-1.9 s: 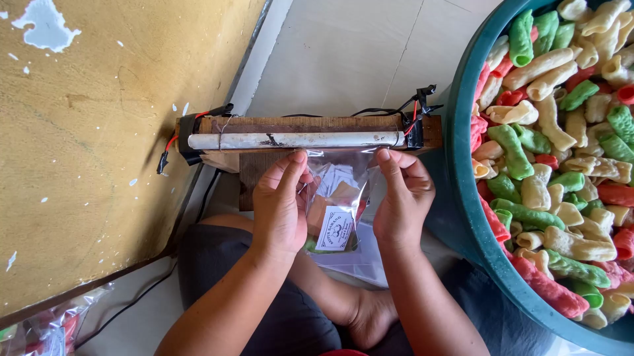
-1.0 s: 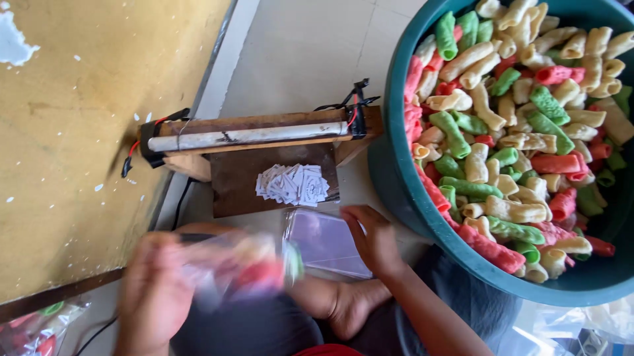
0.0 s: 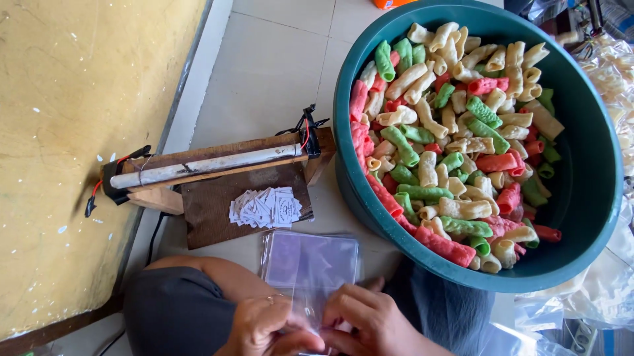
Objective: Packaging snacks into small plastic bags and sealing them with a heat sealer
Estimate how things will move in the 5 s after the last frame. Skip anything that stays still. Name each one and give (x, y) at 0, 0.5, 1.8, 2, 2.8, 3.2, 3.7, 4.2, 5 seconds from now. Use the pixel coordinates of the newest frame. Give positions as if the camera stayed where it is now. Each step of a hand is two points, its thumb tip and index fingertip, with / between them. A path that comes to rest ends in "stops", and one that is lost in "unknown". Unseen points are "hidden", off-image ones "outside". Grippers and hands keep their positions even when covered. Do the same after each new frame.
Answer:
clear plastic bag for cream and green snacks: (315, 295) (295, 300) (328, 225) (341, 283) (328, 254) (312, 246) (339, 267) (356, 268) (341, 253)
handful of cream and green snack tubes: hidden (434, 98) (432, 221) (368, 324) (333, 247) (304, 240) (319, 269) (344, 272) (329, 266)
left hand: (325, 344)/(305, 343) (271, 290)/(277, 274) (353, 260)/(354, 246) (339, 272)/(350, 269) (313, 249)/(319, 220) (323, 268)/(330, 239) (320, 277)/(318, 235) (352, 298)/(348, 247) (339, 296)/(333, 241)
right hand: (321, 337)/(332, 328) (445, 118)/(449, 93) (422, 251)/(426, 158) (344, 326)/(365, 291) (357, 291)/(347, 256) (330, 317)/(321, 268) (338, 303)/(345, 273) (360, 297)/(357, 289) (488, 170)/(492, 154)

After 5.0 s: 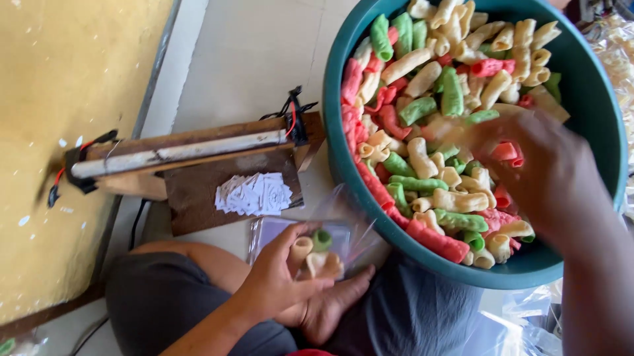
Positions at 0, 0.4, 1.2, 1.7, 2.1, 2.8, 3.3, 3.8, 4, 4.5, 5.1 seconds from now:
clear plastic bag for cream and green snacks: (329, 242) (302, 261) (205, 233) (217, 261) (297, 254) (333, 260) (311, 249) (332, 237) (329, 254) (213, 281) (211, 278)
handful of cream and green snack tubes: (316, 255) (292, 268) (210, 246) (217, 267) (288, 258) (314, 253) (297, 251) (309, 245) (311, 260) (203, 276) (200, 276)
white printed paper label: hidden hidden (280, 191) (316, 199) (307, 274) (333, 281) (314, 264) (332, 261) (337, 276) (279, 285) (211, 295)
cream snack tube: (448, 133) (297, 266) (217, 244) (226, 264) hidden hidden hidden hidden hidden hidden hidden
curled cream snack tube: hidden hidden hidden hidden hidden (376, 263) (421, 118) stops
long cream snack tube: hidden hidden hidden hidden hidden hidden hidden (434, 177) (324, 261) (207, 283) (205, 278)
left hand: (326, 285)/(321, 230) (307, 296)/(294, 232) (224, 274)/(210, 225) (231, 302)/(223, 240) (292, 301)/(298, 226) (319, 275)/(320, 225) (315, 292)/(310, 227) (325, 287)/(318, 222) (318, 295)/(311, 230) (183, 299)/(179, 280) (164, 312)/(159, 307)
right hand: (482, 157)/(487, 140) (339, 287)/(331, 265) (285, 197)/(287, 184) (339, 204)/(351, 228) (321, 286)/(322, 275) (390, 285)/(377, 254) (484, 155)/(477, 149) (455, 184)/(478, 146) (364, 323)/(333, 240) (263, 297)/(251, 287) (259, 294)/(254, 291)

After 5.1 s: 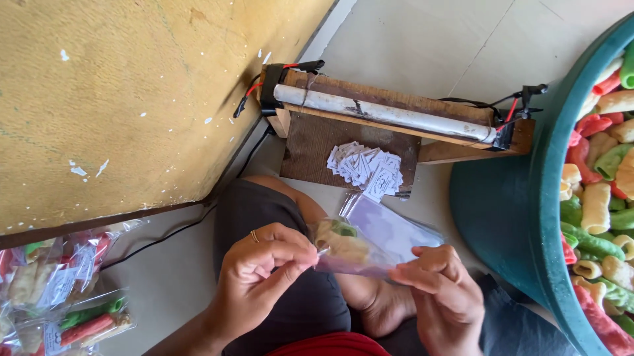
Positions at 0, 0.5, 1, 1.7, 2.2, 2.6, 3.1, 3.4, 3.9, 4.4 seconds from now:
clear plastic bag for cream and green snacks: (355, 249) (394, 179) (399, 178) (402, 229) hidden hidden hidden hidden hidden hidden
clear plastic bag for red, cream and green snacks: hidden hidden hidden hidden (384, 228) (398, 233) (466, 290) (398, 291) (385, 257) (416, 253)
handful of cream and green snack tubes: (342, 242) (389, 178) (386, 194) (402, 223) hidden hidden hidden hidden hidden hidden
handful of red and cream snack tubes: hidden hidden hidden hidden hidden hidden hidden hidden (606, 72) outside
white printed paper label: (352, 267) (381, 225) (405, 189) hidden hidden hidden hidden hidden hidden hidden
long cream snack tube: (347, 247) (373, 210) (395, 177) hidden hidden hidden hidden hidden hidden hidden
left hand: (307, 268)/(309, 263) (367, 177)/(371, 175) (374, 129)/(374, 134) (403, 266)/(397, 260) (376, 226)/(377, 225) (393, 241)/(419, 205) (434, 315)/(413, 306) (389, 250)/(388, 256) (368, 241)/(380, 227) (386, 249)/(404, 245)
right hand: (390, 282)/(391, 279) (444, 168)/(441, 171) (456, 141)/(456, 146) (426, 271)/(425, 254) (395, 219)/(404, 215) (406, 231)/(407, 228) (413, 333)/(452, 321) (568, 211)/(576, 187) (579, 79)/(628, 73) outside

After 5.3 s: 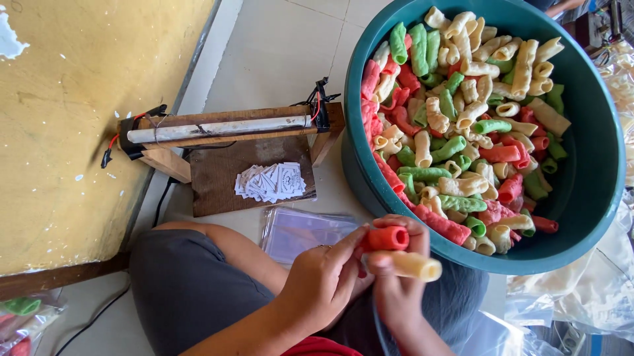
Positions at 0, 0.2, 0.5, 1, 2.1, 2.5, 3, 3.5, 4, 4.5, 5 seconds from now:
clear plastic bag for red, cream and green snacks: (365, 259) (354, 250) (313, 218) (312, 230) (326, 223) (325, 226) (249, 265) (214, 226) (233, 243) (260, 255) (247, 254)
handful of red and cream snack tubes: (396, 252) (368, 243) (342, 218) (292, 215) (322, 239) (312, 238) (259, 271) (230, 245) (241, 258) (267, 254) (246, 254)
white printed paper label: hidden hidden hidden hidden hidden hidden hidden (295, 182) (281, 187) (263, 276) (261, 266)
green snack tube: (491, 127) (491, 127) (491, 127) (491, 127) (499, 127) (327, 234) (241, 270) (201, 234) (224, 242) (255, 263) (232, 252)
left hand: (354, 265)/(363, 227) (352, 263)/(351, 222) (327, 245)/(332, 205) (352, 280)/(362, 262) (330, 263)/(339, 225) (315, 267)/(315, 213) (256, 303)/(265, 267) (227, 263)/(236, 216) (241, 285)/(245, 231) (270, 299)/(269, 229) (214, 261)/(217, 259)
right hand: (372, 254)/(394, 225) (345, 267)/(377, 212) (343, 243)/(363, 205) (327, 283)/(310, 245) (506, 142)/(504, 111) (359, 233)/(345, 222) (322, 195)/(318, 196) (300, 188)/(293, 166) (305, 201)/(313, 199) (291, 291)/(281, 277) (281, 287)/(274, 270)

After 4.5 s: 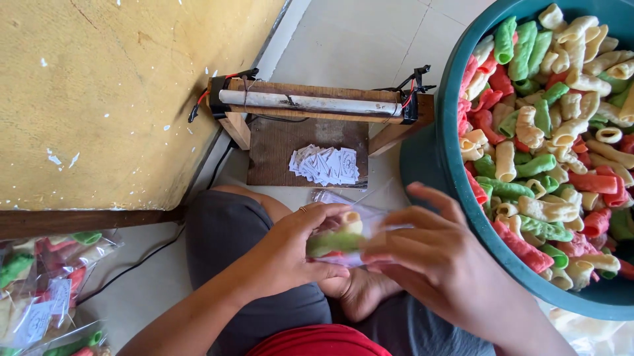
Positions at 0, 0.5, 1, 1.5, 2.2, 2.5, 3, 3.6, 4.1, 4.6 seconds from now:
clear plastic bag for red, cream and green snacks: (342, 235) (327, 232) (308, 246) (328, 212) (348, 169) (349, 170) (343, 224) hidden hidden hidden
small clear plastic bag: hidden hidden hidden hidden hidden hidden hidden (354, 227) (396, 248) (401, 264)
handful of red and cream snack tubes: (344, 235) (326, 231) (300, 233) (325, 204) (343, 188) (344, 188) (343, 220) hidden hidden hidden
white printed paper label: (349, 257) (340, 247) (333, 238) (327, 230) (347, 172) (348, 172) hidden hidden hidden hidden
green snack tube: (335, 242) (314, 227) (302, 247) (323, 212) (357, 146) (358, 145) (346, 223) hidden hidden hidden
left hand: (342, 280)/(349, 211) (294, 233)/(300, 232) (298, 264)/(289, 252) (290, 212)/(292, 207) (320, 126)/(321, 130) (320, 129)/(320, 132) (341, 236)/(338, 232) (279, 221)/(292, 203) (357, 235)/(366, 224) (403, 284)/(388, 278)
right hand: (377, 277)/(369, 262) (355, 271)/(351, 253) (348, 270)/(353, 266) (365, 230)/(364, 222) (388, 130)/(390, 133) (389, 131)/(392, 134) (372, 261)/(356, 228) (393, 226)/(397, 227) (431, 266)/(447, 263) (404, 288)/(413, 282)

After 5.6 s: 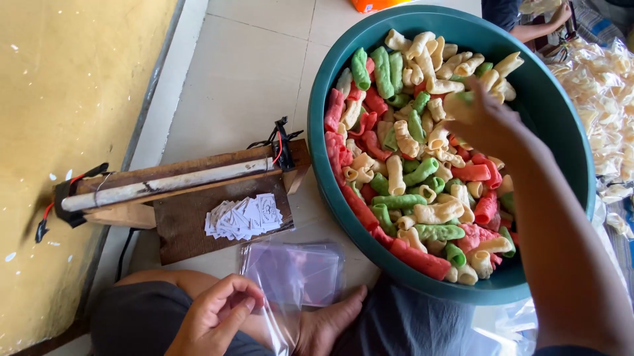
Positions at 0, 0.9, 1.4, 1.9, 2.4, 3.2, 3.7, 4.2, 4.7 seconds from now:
small clear plastic bag: (275, 302) (314, 303) (315, 313) (302, 311) (304, 295) (296, 259) (276, 307) (163, 287) (157, 273)
handful of green and cream snack tubes: (462, 105) (448, 113) outside (322, 337) (307, 293) (289, 270) (271, 311) (168, 293) (172, 280)
red snack tube: hidden hidden hidden hidden hidden (362, 173) (274, 334) (191, 300) (189, 284)
left hand: (251, 306)/(262, 300) (310, 302)/(319, 292) (311, 303)/(319, 288) (306, 310)/(320, 290) (301, 305)/(321, 283) (292, 312)/(292, 257) outside/(279, 286) (204, 328)/(179, 272) (201, 307)/(177, 276)
right hand: (446, 129)/(462, 82) (424, 138)/(454, 78) outside/(347, 349) (303, 339)/(307, 301) outside/(302, 314) (358, 177)/(353, 160) (296, 331)/(299, 322) (269, 221)/(285, 216) (278, 220)/(289, 213)

